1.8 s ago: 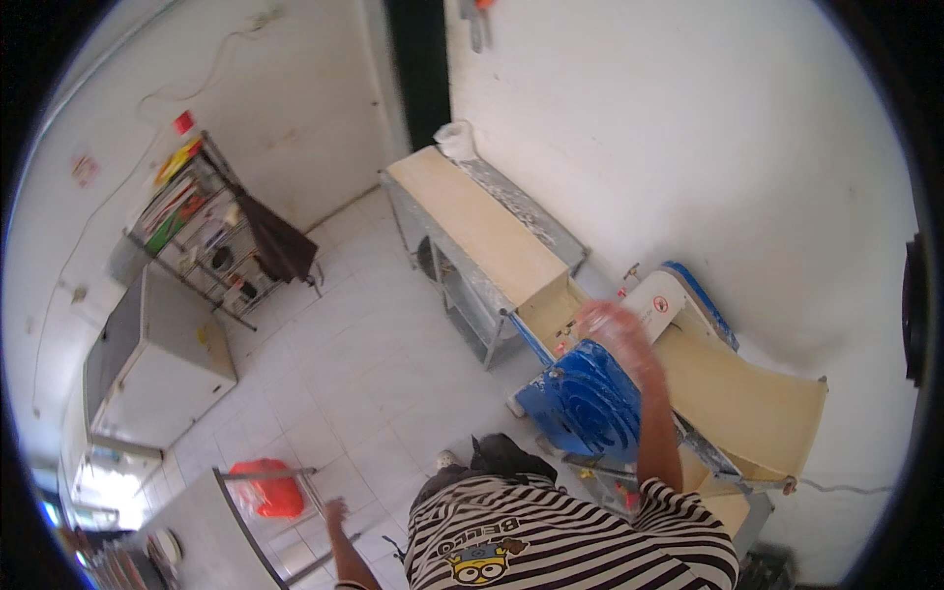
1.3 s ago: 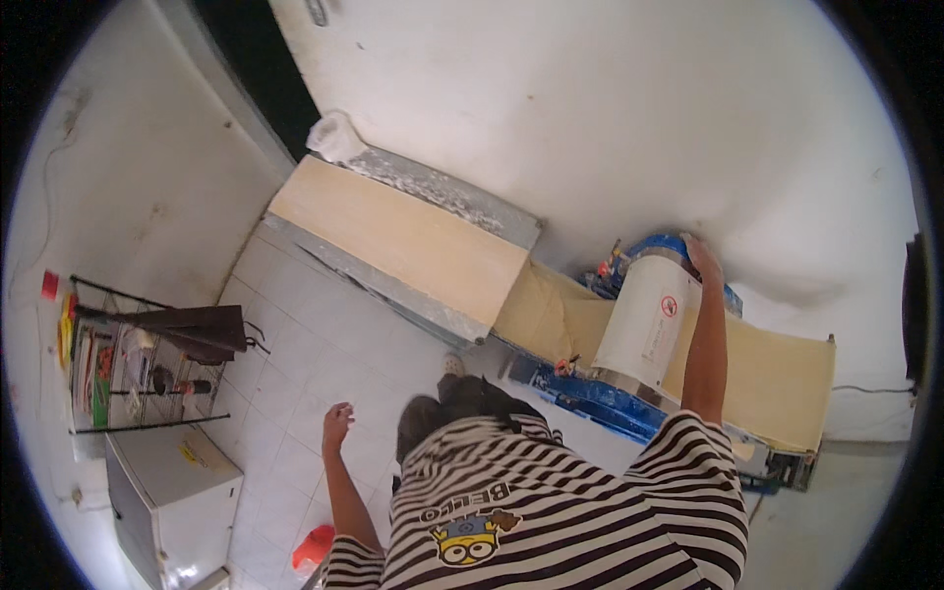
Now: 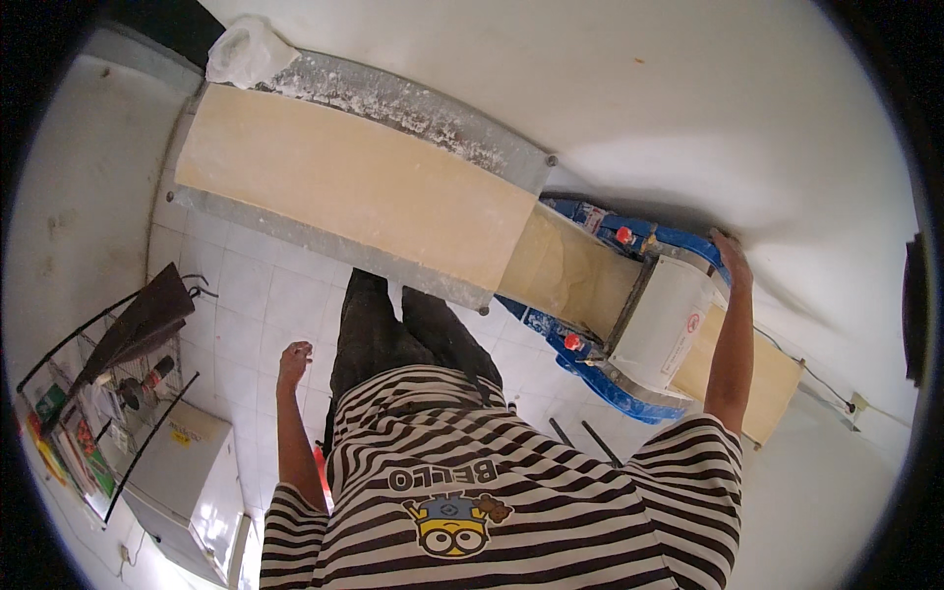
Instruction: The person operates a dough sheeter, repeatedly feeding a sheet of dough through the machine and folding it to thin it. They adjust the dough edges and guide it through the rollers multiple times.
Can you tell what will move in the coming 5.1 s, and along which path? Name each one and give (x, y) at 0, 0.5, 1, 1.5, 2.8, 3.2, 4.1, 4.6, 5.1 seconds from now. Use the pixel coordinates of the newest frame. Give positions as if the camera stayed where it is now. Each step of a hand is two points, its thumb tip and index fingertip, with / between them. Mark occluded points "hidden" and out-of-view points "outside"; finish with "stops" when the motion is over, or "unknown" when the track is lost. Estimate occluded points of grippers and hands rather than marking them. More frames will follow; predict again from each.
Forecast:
long pale yellow dough sheet: (435, 211) (435, 211) (435, 211) (435, 211) (544, 265) (539, 263) (511, 229) (501, 221) (490, 224)
left hand: (307, 346)/(309, 344) (292, 339)/(293, 337) (270, 337)/(270, 334) (381, 247)/(383, 240) (566, 248)/(559, 234) (565, 234)/(555, 226) (486, 177)/(480, 168) (466, 170)/(464, 159) (449, 170)/(447, 160)
right hand: (712, 230)/(710, 243) (717, 235)/(718, 245) (722, 232)/(715, 244) (606, 280)/(615, 273) (531, 305)/(530, 307) (535, 312)/(534, 299) (447, 255)/(468, 242) (426, 244)/(449, 233) (416, 251)/(445, 239)

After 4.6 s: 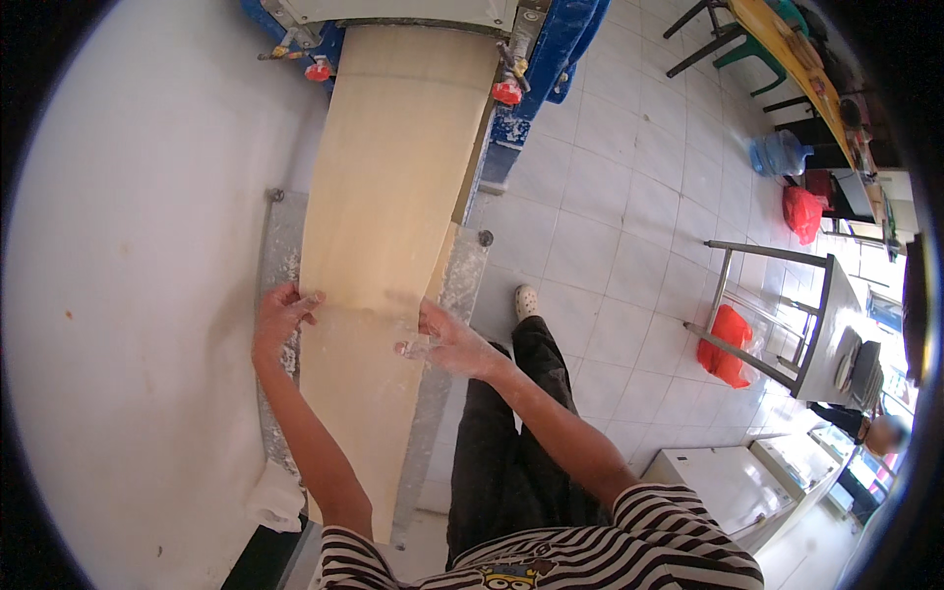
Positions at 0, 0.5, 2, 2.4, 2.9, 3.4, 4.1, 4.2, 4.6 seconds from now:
long pale yellow dough sheet: (391, 206) (400, 218) (405, 243) (404, 243) (403, 248) (406, 243) stops
left hand: (320, 294)/(314, 294) (327, 312)/(321, 312) (350, 314)/(341, 331) (343, 315)/(343, 320) (349, 315)/(348, 316) (359, 321)/(351, 315) (382, 321)/(376, 329) (384, 321)/(379, 325) (396, 328)/(382, 323)
right hand: (395, 350)/(391, 304) (410, 356)/(402, 304) (499, 303)/(488, 292) (484, 232)/(484, 220) (477, 228)/(478, 225) (460, 206)/(469, 214) (476, 195)/(483, 208) (475, 199)/(480, 207) (469, 206)/(465, 203)

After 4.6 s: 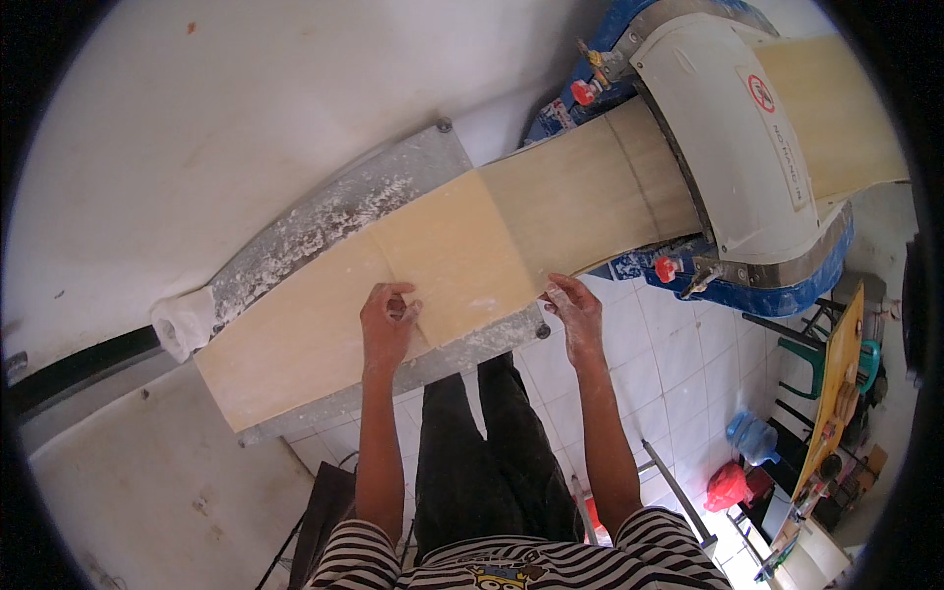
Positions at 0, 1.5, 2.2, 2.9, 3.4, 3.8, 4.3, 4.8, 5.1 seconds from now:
long pale yellow dough sheet: (479, 251) (484, 244) (479, 247) (760, 105) (760, 105) (760, 105) (778, 111) (810, 107) (812, 115)
left hand: (415, 306)/(409, 292) (487, 253)/(452, 216) (445, 287)/(410, 249) (608, 107)/(568, 45) outside outside outside stops
right hand: (552, 287)/(550, 279) (539, 302)/(541, 272) (538, 301)/(537, 287) (608, 334)/(610, 325) (676, 336)/(676, 324) (772, 226)/(764, 217) (820, 171)/(816, 166) (846, 201)/(841, 198) (845, 159)/(839, 157)

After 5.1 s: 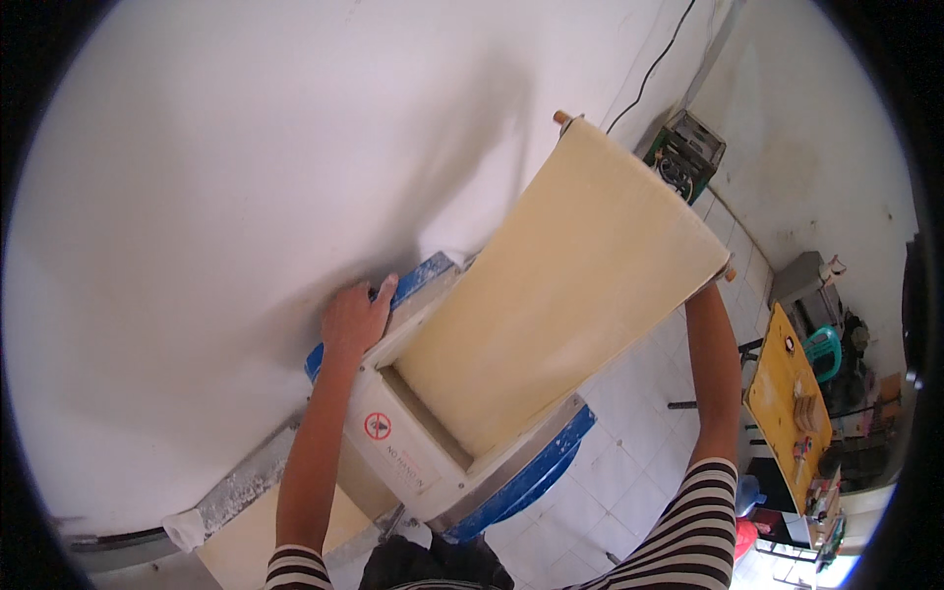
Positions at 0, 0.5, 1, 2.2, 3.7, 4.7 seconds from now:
long pale yellow dough sheet: (561, 288) (533, 315) (375, 463) (314, 516) (273, 548) (257, 557)
left hand: (394, 279)/(367, 294) (309, 424)/(325, 419) (414, 401)/(411, 377) (259, 489)/(267, 481) (244, 516)/(244, 512) (233, 526)/(233, 524)
right hand: (668, 249)/(668, 244) (569, 466)/(560, 464) (433, 443)/(454, 433) (300, 553)/(303, 532) (269, 575)/(282, 561) (260, 587)/(270, 572)

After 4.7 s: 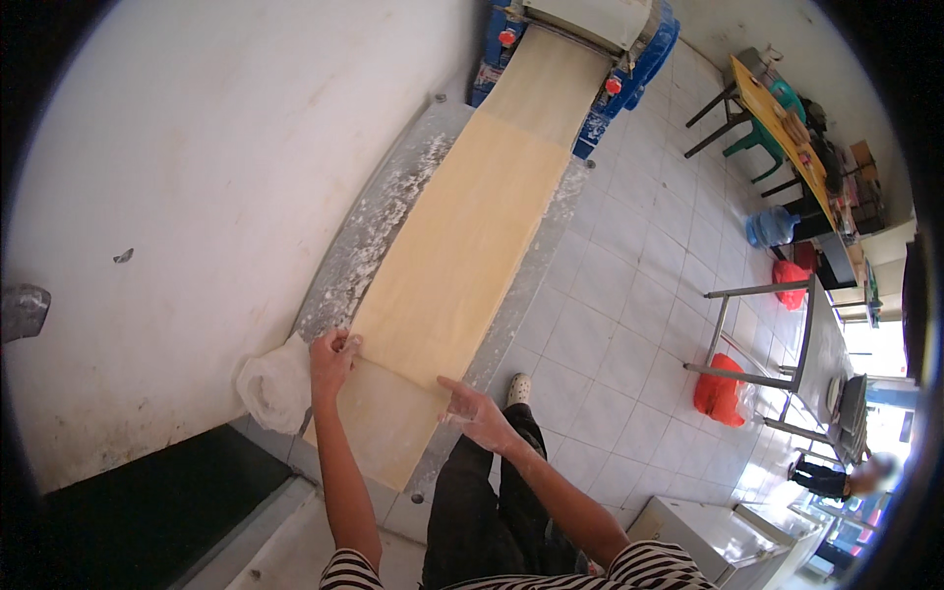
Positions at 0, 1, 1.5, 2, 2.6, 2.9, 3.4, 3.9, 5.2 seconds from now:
long pale yellow dough sheet: (469, 236) (470, 237) (471, 245) (474, 258) (470, 257) (475, 252) (468, 265) (472, 282) (474, 276)
left hand: (358, 338)/(354, 340) (359, 353)/(352, 341) (360, 355)/(351, 350) (354, 374)/(346, 365) (348, 388)/(338, 378) (346, 397)/(337, 386) (344, 404)/(334, 397) (336, 414)/(330, 412) (332, 420)/(329, 419)
right hand: (441, 417)/(443, 380) (452, 413)/(446, 386) (444, 414)/(439, 390) (436, 436)/(429, 408) (431, 451)/(424, 426) (431, 455)/(424, 428) (430, 463)/(423, 437) (421, 473)/(411, 446) (423, 481)/(414, 457)

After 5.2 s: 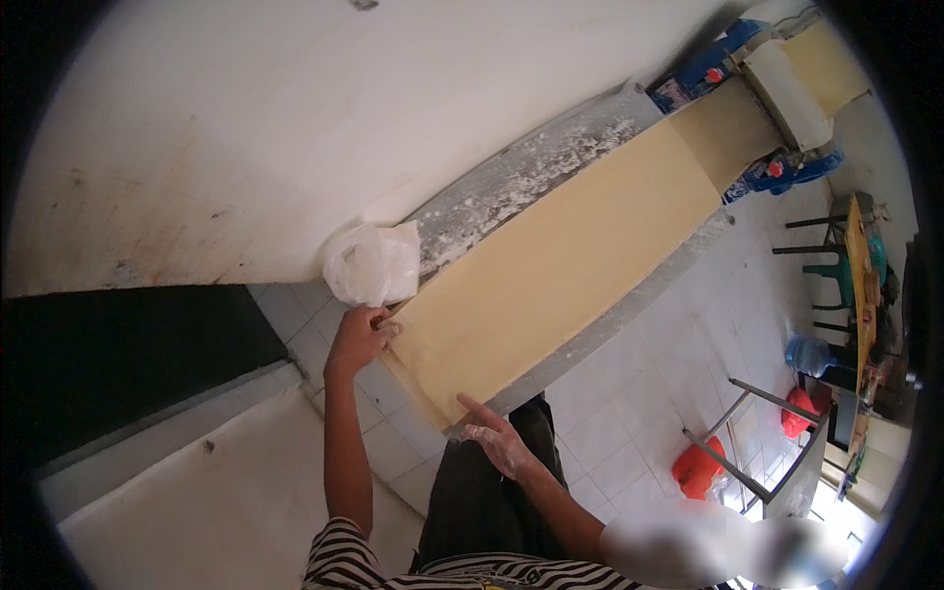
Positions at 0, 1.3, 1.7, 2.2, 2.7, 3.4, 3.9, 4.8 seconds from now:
long pale yellow dough sheet: (568, 258) (592, 232) (592, 232) (592, 232) (592, 232) (592, 232) (592, 232) (609, 199)
left hand: (397, 329)/(391, 328) (493, 354)/(471, 320) (512, 344)/(487, 307) (499, 342)/(471, 308) (411, 342)/(383, 321) (423, 358)/(386, 338) (601, 251)/(576, 231) (694, 128)/(678, 125)
right hand: (467, 431)/(460, 402) (361, 280)/(362, 277) (493, 271)/(490, 252) (650, 169)/(673, 145) (468, 323)/(452, 283) (409, 381)/(389, 348) (726, 159)/(745, 154) (710, 201)/(715, 184)

